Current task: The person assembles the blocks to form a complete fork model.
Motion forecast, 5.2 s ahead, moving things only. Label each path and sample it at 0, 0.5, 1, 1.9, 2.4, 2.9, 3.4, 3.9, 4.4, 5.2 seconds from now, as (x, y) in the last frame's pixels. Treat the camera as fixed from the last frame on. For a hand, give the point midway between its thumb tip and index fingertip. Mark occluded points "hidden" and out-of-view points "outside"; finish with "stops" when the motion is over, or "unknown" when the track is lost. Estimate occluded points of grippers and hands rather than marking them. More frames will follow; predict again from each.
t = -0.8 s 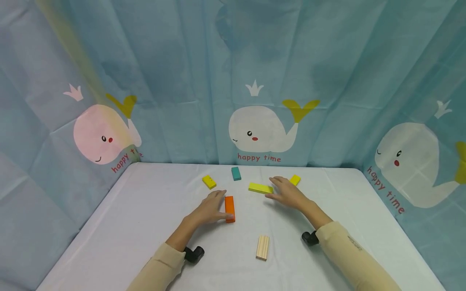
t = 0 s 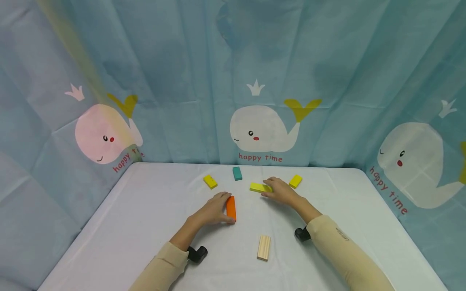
orange rectangular block: (231, 209) (231, 209) (231, 209) (233, 209) (241, 209) (249, 209) (256, 209) stops
left hand: (229, 209) (229, 211) (229, 212) (231, 212) (240, 212) (247, 212) (254, 213) stops

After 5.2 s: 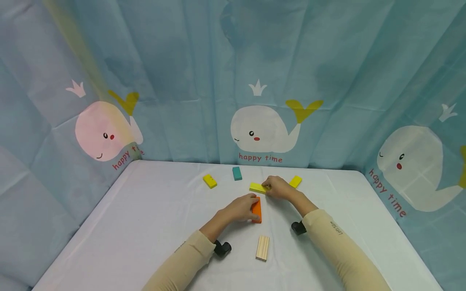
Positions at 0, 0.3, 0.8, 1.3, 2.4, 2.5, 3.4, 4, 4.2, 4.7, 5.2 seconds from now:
right hand: (260, 191) (260, 191) (260, 191) (258, 192) (254, 195) (254, 195) (255, 196) (255, 196) (255, 196) (257, 196) (262, 201)

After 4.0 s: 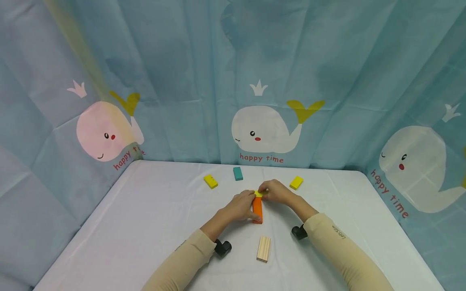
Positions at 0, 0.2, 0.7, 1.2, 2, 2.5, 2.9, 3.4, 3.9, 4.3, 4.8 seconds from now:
right hand: (255, 196) (256, 197) (258, 197) (263, 202) (263, 226) (257, 247) (257, 255) stops

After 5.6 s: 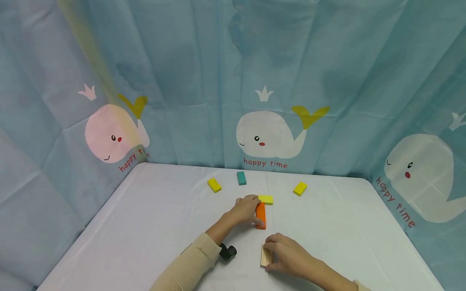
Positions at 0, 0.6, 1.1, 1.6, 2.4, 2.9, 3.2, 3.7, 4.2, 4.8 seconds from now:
natural wood block: (267, 255) (265, 247) (262, 242) (261, 238) stops
right hand: (261, 262) (260, 253) (258, 249) (257, 246) stops

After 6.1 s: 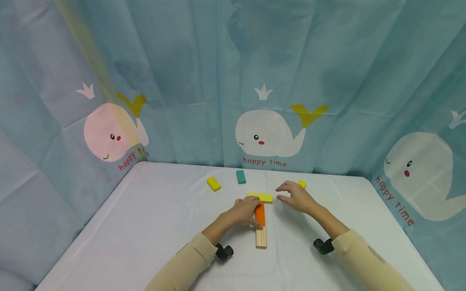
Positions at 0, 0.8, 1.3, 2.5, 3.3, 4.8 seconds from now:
short yellow block: (301, 185) (301, 185) (299, 188) (299, 187) (296, 186) (278, 183)
right hand: (273, 196) (291, 184) (294, 187) (294, 189) (291, 186) (272, 184)

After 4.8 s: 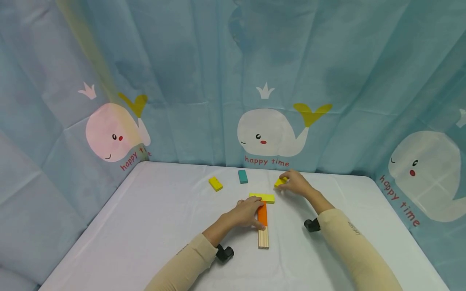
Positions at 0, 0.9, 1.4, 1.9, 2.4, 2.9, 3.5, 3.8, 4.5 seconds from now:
short yellow block: (280, 183) (273, 185) (273, 187) stops
right hand: (275, 184) (266, 188) (266, 190) (267, 190) (266, 190) (266, 190) (266, 190) (267, 190) (261, 184)

